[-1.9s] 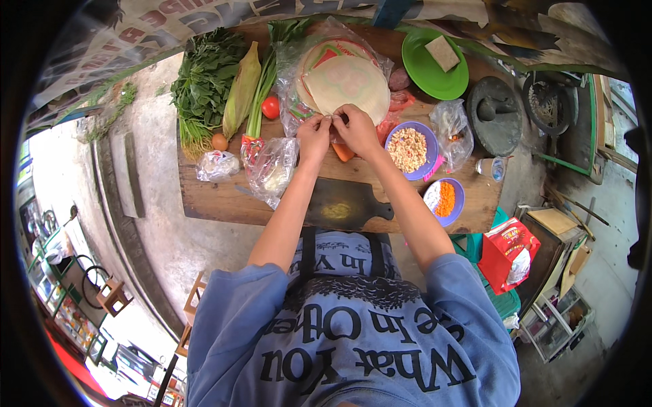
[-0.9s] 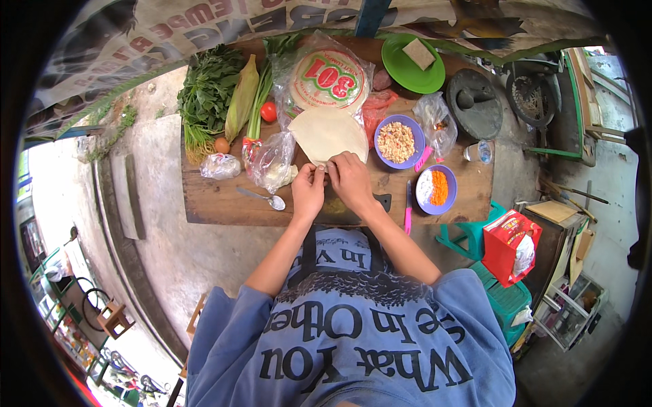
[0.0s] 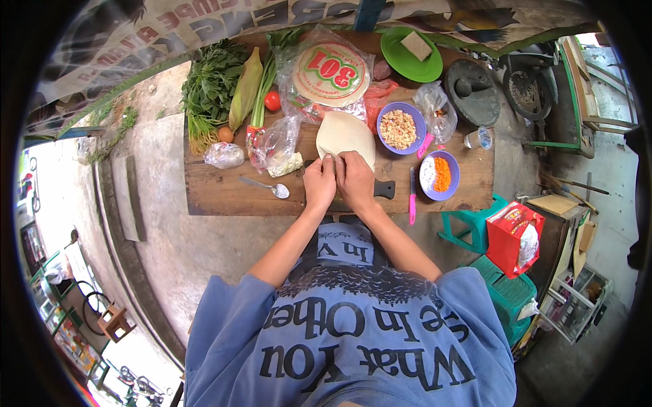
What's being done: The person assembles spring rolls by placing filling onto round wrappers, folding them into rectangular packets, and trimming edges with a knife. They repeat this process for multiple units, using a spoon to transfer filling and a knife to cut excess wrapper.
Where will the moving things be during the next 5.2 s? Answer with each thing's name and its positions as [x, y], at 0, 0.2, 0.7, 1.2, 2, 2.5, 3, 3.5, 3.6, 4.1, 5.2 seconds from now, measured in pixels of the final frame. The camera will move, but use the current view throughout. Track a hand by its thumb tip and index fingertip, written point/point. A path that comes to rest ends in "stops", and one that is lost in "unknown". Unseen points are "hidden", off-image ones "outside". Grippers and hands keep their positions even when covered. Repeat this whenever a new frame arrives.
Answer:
round spring roll wrapper: [345, 141] [344, 142] [344, 144] [345, 145] [343, 144] [341, 145] [339, 143] [338, 143] [338, 144] [337, 150] [349, 155]
round spring roll wrapper: [343, 142] [343, 143] [342, 145] [342, 147] [335, 148] [330, 150] [325, 147] [323, 149] [323, 150] [320, 153] [329, 165]
left hand: [327, 154]/[332, 164] [328, 157]/[330, 167] [327, 160]/[329, 168] [327, 161]/[328, 165] [327, 163]/[329, 166] [323, 165]/[326, 169] [318, 152]/[321, 154] [316, 152]/[317, 153] [316, 152]/[317, 155] [314, 151]/[314, 163] [315, 153]/[315, 168]
right hand: [336, 160]/[340, 159] [339, 159]/[343, 159] [337, 164]/[339, 164] [340, 162]/[342, 162] [336, 168]/[336, 172] [340, 163]/[341, 165] [337, 156]/[340, 155] [342, 153]/[344, 153] [342, 152]/[345, 151] [344, 145]/[346, 144] [357, 135]/[360, 136]

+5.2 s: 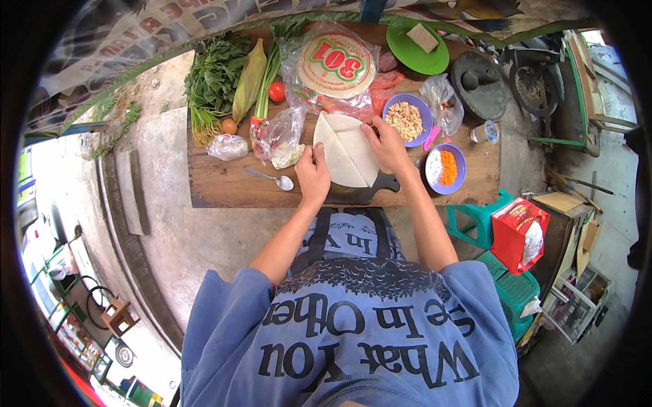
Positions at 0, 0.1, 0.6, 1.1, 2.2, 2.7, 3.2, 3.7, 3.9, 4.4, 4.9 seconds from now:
round spring roll wrapper: [354, 147] [355, 147] [348, 141] [361, 143] [383, 144] [384, 150] [382, 152] [384, 153] [386, 154] [394, 153] [440, 159]
round spring roll wrapper: [334, 157] [335, 158] [331, 149] [333, 150] [342, 151] [335, 157] [326, 161] [317, 163] [315, 162] [308, 161] [269, 144]
left hand: [320, 145]/[320, 159] [321, 144]/[320, 161] [314, 137]/[319, 152] [317, 137]/[316, 154] [315, 141]/[313, 159] [305, 151]/[304, 167] [291, 159]/[292, 173] [276, 164]/[280, 174] [272, 163]/[277, 171] [265, 159]/[266, 166] [261, 134]/[259, 138]
right hand: [363, 127]/[366, 127] [363, 128]/[367, 129] [362, 121]/[363, 127] [380, 120]/[380, 124] [409, 119]/[408, 124] [414, 123]/[412, 129] [417, 125]/[414, 129] [425, 124]/[422, 130] [428, 124]/[425, 130] [434, 122]/[432, 127] [453, 123]/[452, 128]

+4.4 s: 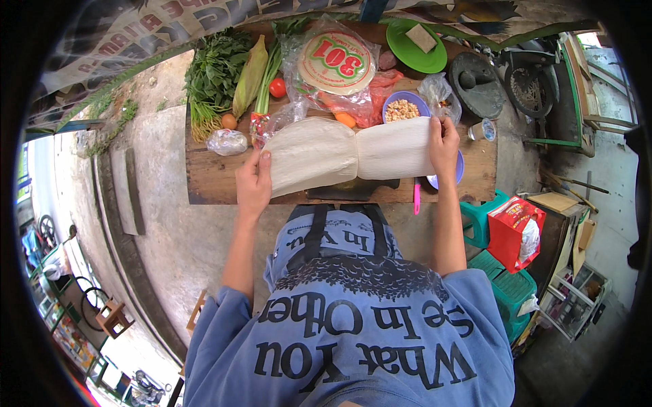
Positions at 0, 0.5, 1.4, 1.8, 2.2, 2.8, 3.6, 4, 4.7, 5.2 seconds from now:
round spring roll wrapper: [394, 149] [439, 154] [352, 162] [340, 174] [340, 174] [344, 172] stops
round spring roll wrapper: [310, 155] [273, 135] [327, 60] stops
metal spoon: [285, 163] [285, 163] [285, 163] [285, 163] [285, 163] hidden hidden hidden [339, 199] [424, 124]
left hand: [267, 152]/[267, 159] [266, 124]/[263, 128] [314, 105]/[310, 104] [319, 178]/[309, 160] [322, 185]/[315, 167] [311, 177]/[307, 173] [273, 182]/[266, 183] [254, 171]/[251, 159] [265, 205]/[265, 202] [382, 138]/[375, 132]
right hand: [434, 118]/[431, 124] [452, 119]/[451, 125] [328, 197]/[332, 190] [372, 154]/[380, 147] [377, 160]/[380, 157] [377, 160]/[380, 159] [397, 162]/[400, 162] [392, 161]/[395, 160] [373, 186]/[369, 185] [418, 140]/[416, 143]

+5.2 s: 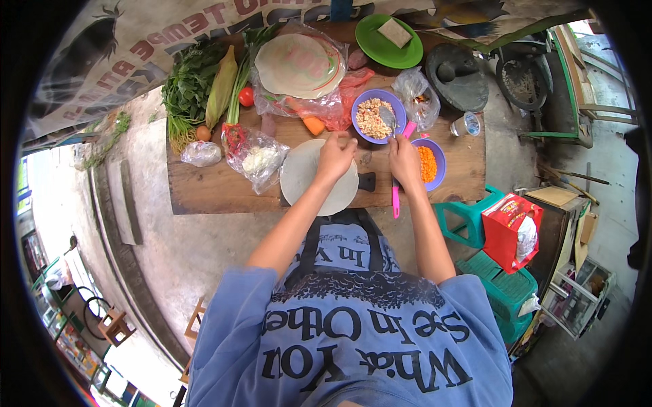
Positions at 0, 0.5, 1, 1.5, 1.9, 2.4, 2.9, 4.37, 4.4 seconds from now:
metal spoon: [389, 122] [379, 139] [367, 146] [373, 146] [340, 171] [324, 178] [327, 183] [332, 181] [333, 182]
purple bowl of chopped filling: [378, 116] [374, 121] [366, 126] stops
left hand: [354, 140]/[348, 134] [352, 136]/[349, 122] [344, 145]/[339, 132] [314, 219]/[311, 203] [314, 221]/[316, 208] [313, 216]/[314, 211] [314, 215]/[313, 211] stops
right hand: [393, 140]/[392, 143] [382, 152]/[383, 148] [371, 151]/[365, 146] [383, 156]/[376, 150] [357, 182]/[348, 175] [342, 194]/[335, 181] [348, 201]/[340, 187] [347, 193]/[341, 182] [348, 193]/[342, 182]

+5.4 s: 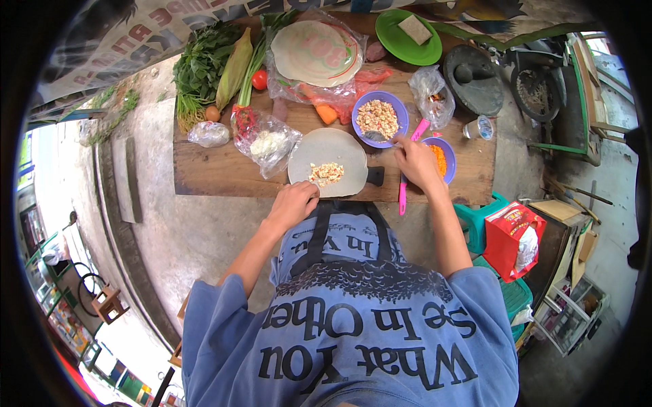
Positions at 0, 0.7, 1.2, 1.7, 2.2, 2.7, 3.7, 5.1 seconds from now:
metal spoon: [380, 137] [373, 131] [373, 133] [382, 137] [342, 166] [344, 168] [337, 170] [337, 167]
left hand: [315, 201]/[315, 196] [375, 148]/[355, 120] [371, 151]/[359, 122] [334, 210]/[335, 192] [317, 210]/[322, 202] [328, 213]/[328, 203] [323, 201]/[325, 196] [321, 197]/[321, 192]
right hand: [398, 150]/[395, 143] [384, 148]/[386, 143] [381, 146]/[377, 136] [394, 148]/[388, 142] [358, 186]/[353, 170] [362, 192]/[357, 174] [355, 190]/[350, 177] [357, 182]/[352, 170]

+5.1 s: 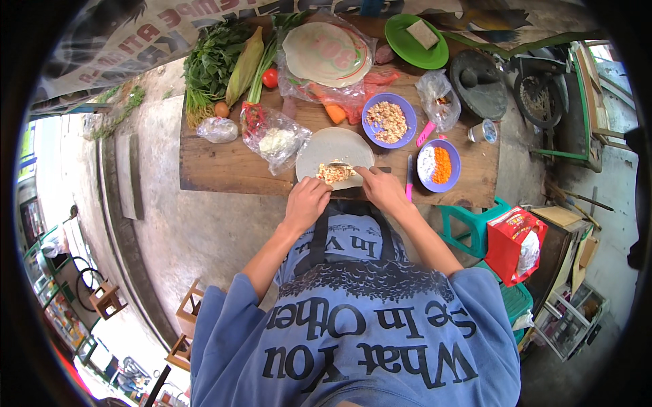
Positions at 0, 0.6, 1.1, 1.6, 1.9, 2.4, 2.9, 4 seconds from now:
metal spoon: [344, 166] [355, 176] [349, 165] [393, 130] [387, 137] [375, 148] [352, 171] [361, 172]
right hand: [364, 182]/[359, 170] [374, 188]/[368, 177] [368, 178]/[362, 168] [406, 141]/[405, 134] [399, 144]/[402, 144] [397, 155]/[391, 151] [372, 191]/[368, 179] [378, 188]/[375, 178]

